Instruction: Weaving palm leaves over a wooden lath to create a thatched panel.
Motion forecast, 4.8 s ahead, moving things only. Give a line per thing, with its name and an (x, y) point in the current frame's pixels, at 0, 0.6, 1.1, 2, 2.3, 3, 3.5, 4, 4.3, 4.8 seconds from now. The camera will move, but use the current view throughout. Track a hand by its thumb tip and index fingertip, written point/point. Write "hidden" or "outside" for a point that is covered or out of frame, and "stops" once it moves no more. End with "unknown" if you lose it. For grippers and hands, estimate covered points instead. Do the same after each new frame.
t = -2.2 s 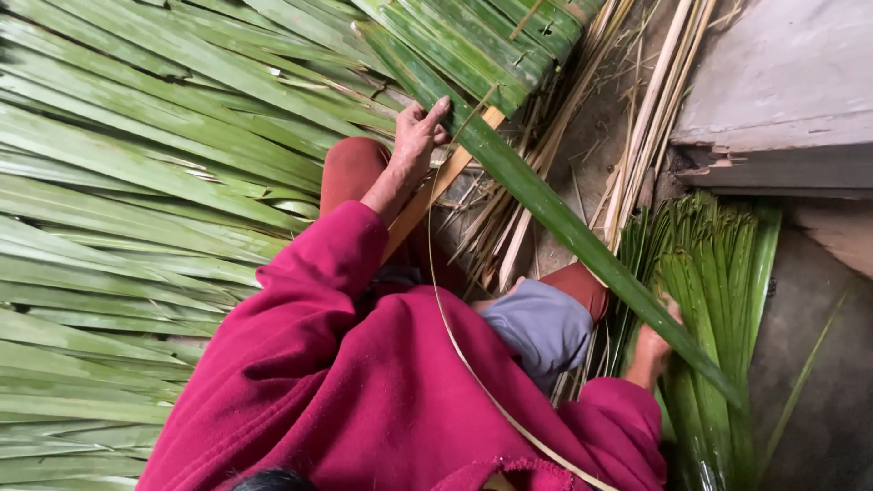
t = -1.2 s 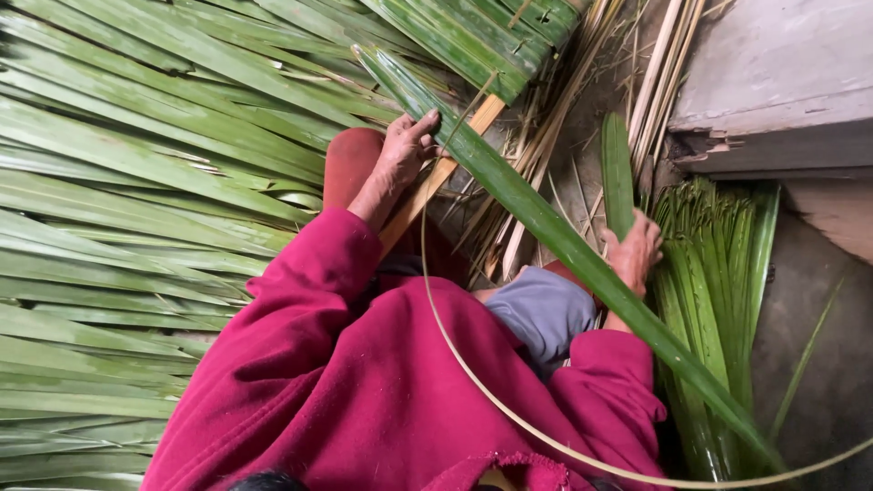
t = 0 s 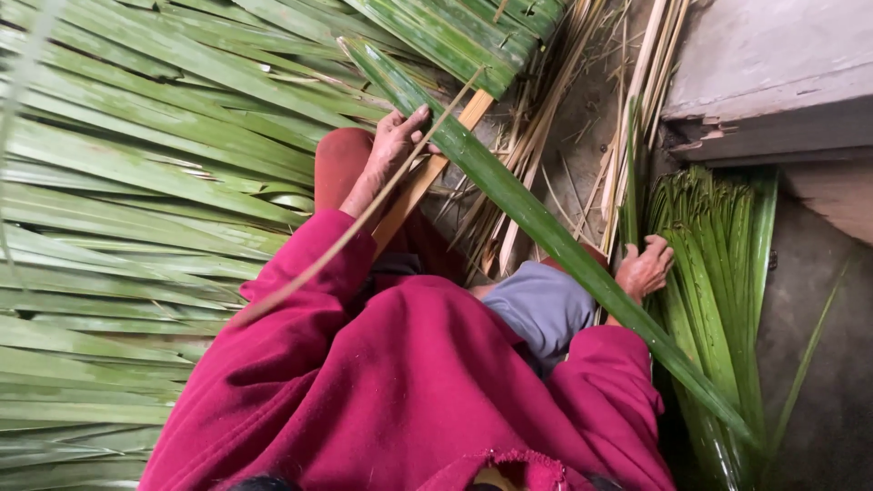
long green palm leaf: (559, 245) (559, 241) (582, 261) (517, 201) (506, 203) (497, 203) (496, 207) (505, 202) (490, 188) (486, 189)
long green palm leaf: (632, 232) (683, 226) (609, 237) (524, 194) (519, 186) (503, 146) (510, 158) (500, 154) (484, 144) (475, 141)
dark green palm leaf: hidden (661, 219) (623, 223) stops
flat wooden lath: (423, 180) (421, 180) (418, 190) (416, 189) (416, 189) (411, 199) stops
left hand: (422, 113)/(423, 118) (420, 108)/(425, 116) (421, 114)/(418, 114) (441, 103)/(433, 106) (447, 110)/(436, 103) (450, 114)/(440, 87) (447, 107)/(443, 98) (450, 120)/(449, 119) stops
right hand: (631, 246)/(646, 244) (691, 237)/(693, 235) (612, 220)/(606, 209) (529, 303)/(539, 264) (551, 173)/(554, 143) (487, 161)/(491, 122) (508, 133)/(497, 153) (494, 139)/(495, 109) (476, 133)/(476, 101) (473, 138)/(474, 107)

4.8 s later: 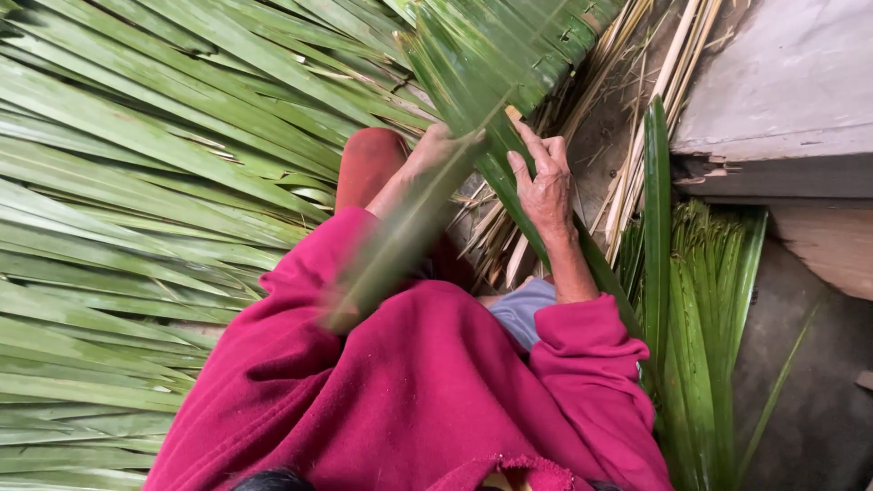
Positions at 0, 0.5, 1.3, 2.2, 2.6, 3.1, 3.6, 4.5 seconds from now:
long green palm leaf: (516, 205) (525, 217) (587, 225) (622, 212) (610, 189) (601, 199) (597, 195) (599, 202)
long green palm leaf: (511, 157) (519, 169) (591, 210) (629, 197) (622, 177) (610, 186) (604, 179) (606, 190)
flat wooden lath: (437, 201) (435, 204) (441, 199) (486, 164) (484, 162) (493, 157) stops
left hand: (490, 138)/(485, 137) (487, 136)/(483, 140) (469, 104)/(462, 126) (504, 79)/(501, 95) (502, 71)/(502, 83) (506, 75)/(504, 96) (508, 77)/(507, 91) (541, 98)/(537, 109)
right hand: (512, 154)/(516, 124) (506, 156)/(512, 129) (517, 146)/(529, 123) (577, 91)/(582, 85) (560, 124)/(586, 119) (551, 119)/(568, 140) (542, 97)/(561, 127) (537, 104)/(562, 124)

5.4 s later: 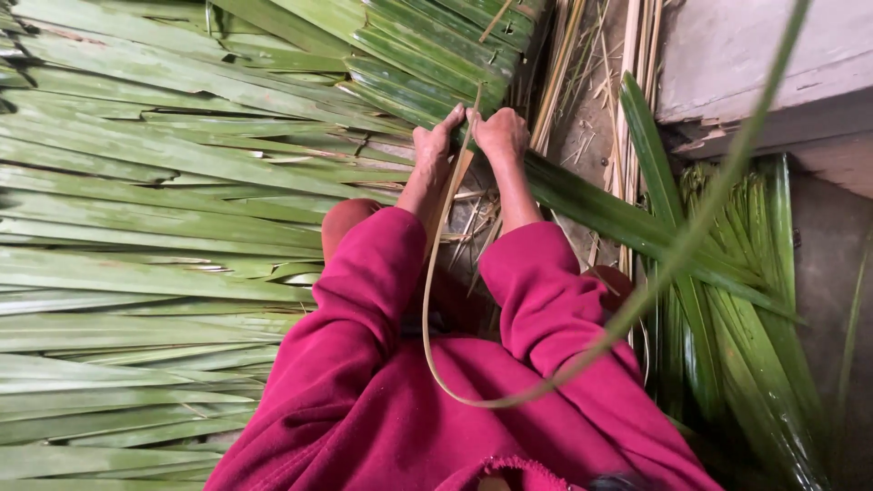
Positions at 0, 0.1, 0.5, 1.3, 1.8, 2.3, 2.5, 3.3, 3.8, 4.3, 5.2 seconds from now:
long green palm leaf: (559, 194) (559, 191) (596, 200) (563, 182) (565, 178) (370, 118) (367, 94) (394, 119) (400, 125) (400, 154) (408, 135)
long green palm leaf: (563, 179) (563, 176) (602, 190) (567, 169) (567, 165) (379, 80) (378, 70) (397, 95) (405, 104) (401, 133) (410, 114)
flat wooden lath: (449, 191) (447, 190) (442, 198) (440, 217) (448, 203) (440, 217) (434, 229) (422, 254) (424, 259) (425, 257) (433, 241)
thatched palm leaf panel: (443, 34) (443, 34) (443, 34) (443, 34) (451, 36) (447, 31) (440, 32) (432, 52) (440, 63) (447, 61) (447, 61)
left hand: (462, 107)/(451, 122) (461, 106)/(451, 121) (457, 95)/(444, 114) (455, 112)/(440, 145) (451, 99)/(444, 110) (435, 103)/(417, 94) (412, 95)/(399, 107) (367, 68)/(376, 103) (378, 84)/(383, 96) (371, 124)/(384, 129) (376, 103)/(390, 110)
right hand: (475, 117)/(490, 131) (475, 115)/(491, 129) (475, 111)/(490, 125) (478, 111)/(487, 118) (480, 98)/(487, 101) (493, 112)/(490, 106) (492, 122)/(492, 120) (479, 126)/(504, 128) (480, 130)/(505, 134) (504, 167)/(463, 166) (508, 163)/(461, 176)

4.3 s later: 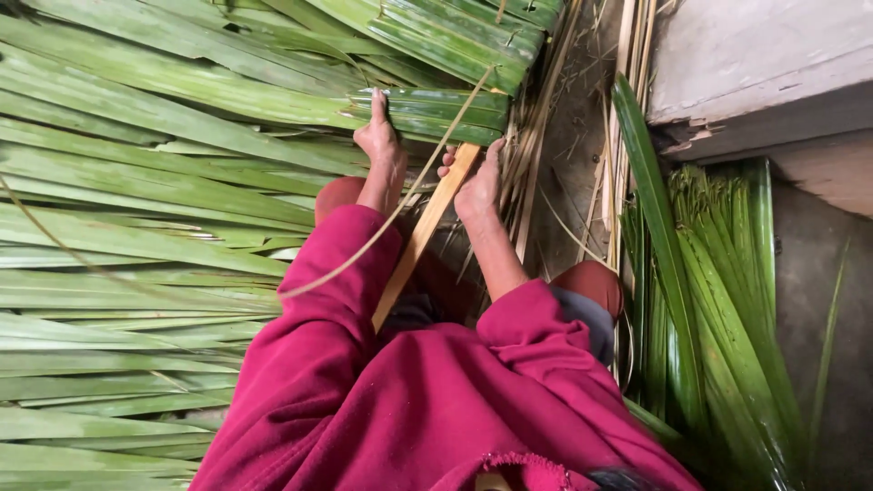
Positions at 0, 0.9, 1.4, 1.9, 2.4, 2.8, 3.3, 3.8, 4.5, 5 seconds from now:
long green palm leaf: (402, 125) (412, 107) (413, 100) (411, 101) (408, 77) (383, 66) (390, 81) stops
long green palm leaf: (405, 104) (415, 86) (416, 79) (414, 80) (412, 53) (391, 46) (395, 61) stops
flat wooden lath: (424, 229) (433, 213) (435, 210) (434, 213) (422, 225) (428, 210) stops
thatched palm leaf panel: (457, 30) (457, 30) (457, 30) (457, 30) (449, 23) (440, 27) (431, 34) stops
left hand: (376, 92)/(388, 100) (381, 71)/(394, 81) (384, 61)/(397, 78) (384, 62)/(396, 73) (381, 24)/(392, 54) (411, 51)/(422, 68) (452, 80)/(440, 117) (447, 95)/(432, 105) (449, 71)/(446, 107) (447, 82)/(444, 97)
right hand: (508, 140)/(466, 139) (511, 137)/(464, 148) (511, 134)/(463, 151) (514, 97)/(527, 94) (499, 81)/(520, 84) (487, 79)/(494, 76) (487, 81)/(499, 74) (490, 85)/(503, 76) (487, 84)/(495, 72) (488, 83)/(493, 74)

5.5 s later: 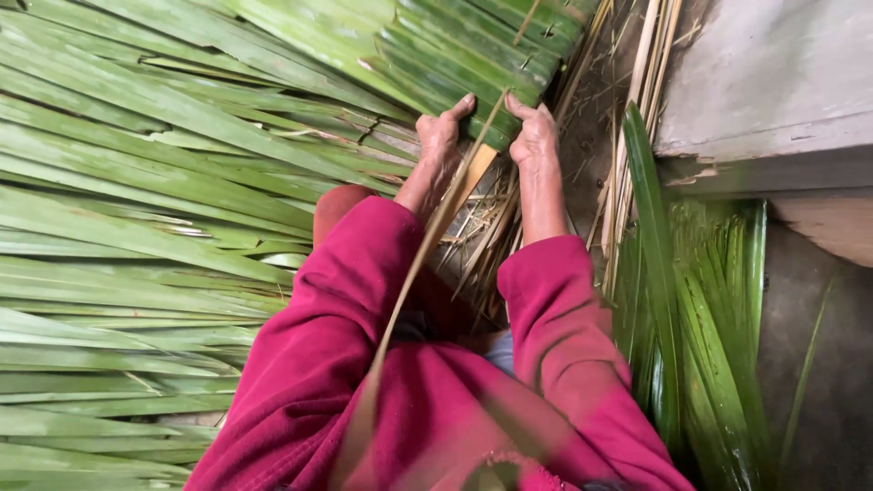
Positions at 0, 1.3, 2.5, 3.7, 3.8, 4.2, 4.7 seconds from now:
long green palm leaf: (413, 90) (416, 80) (424, 70) stops
long green palm leaf: (420, 68) (425, 59) (433, 49) stops
thin tan stitching strip: (348, 457) (348, 457) (284, 388) (325, 395) (331, 396) (307, 396) (315, 399)
thatched palm leaf panel: (461, 44) (463, 25) (468, 15) (466, 25) stops
left hand: (471, 101)/(462, 108) (488, 84)/(472, 94) (498, 81)/(496, 83) stops
right hand: (510, 98)/(521, 92) (511, 88)/(524, 79) outside (570, 28)/(572, 26) (559, 42)/(561, 43) (550, 54)/(556, 45) (540, 65)/(551, 50)

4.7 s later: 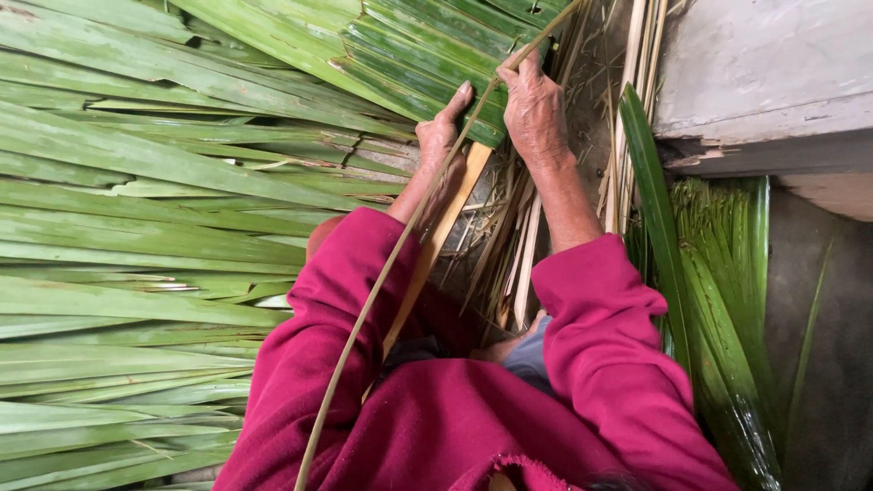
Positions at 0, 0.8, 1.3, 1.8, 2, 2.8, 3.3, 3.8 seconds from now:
long green palm leaf: (389, 91) (388, 93) (388, 84) (394, 78) (392, 72) (398, 78) stops
long green palm leaf: (396, 70) (395, 71) (395, 61) (402, 54) (401, 48) (406, 54) stops
thin tan stitching strip: (308, 457) (315, 464) (315, 472) (315, 472) (274, 395) (203, 480) (142, 480) outside
thatched palm leaf panel: (430, 38) (430, 39) (430, 26) (442, 16) (441, 11) (449, 10) stops
left hand: (468, 92)/(466, 92) (467, 94)/(466, 92) (468, 88)/(468, 88) (475, 84)/(474, 83) (476, 76)/(476, 76) (479, 73)/(480, 68) (479, 60)/(483, 70) (480, 64)/(485, 74)
right hand: (508, 70)/(518, 54) (508, 70)/(513, 58) (542, 104)/(558, 82) (524, 96)/(542, 70) (517, 99)/(538, 66) (526, 126)/(535, 101) (504, 185)/(515, 151) (554, 125)/(550, 120)

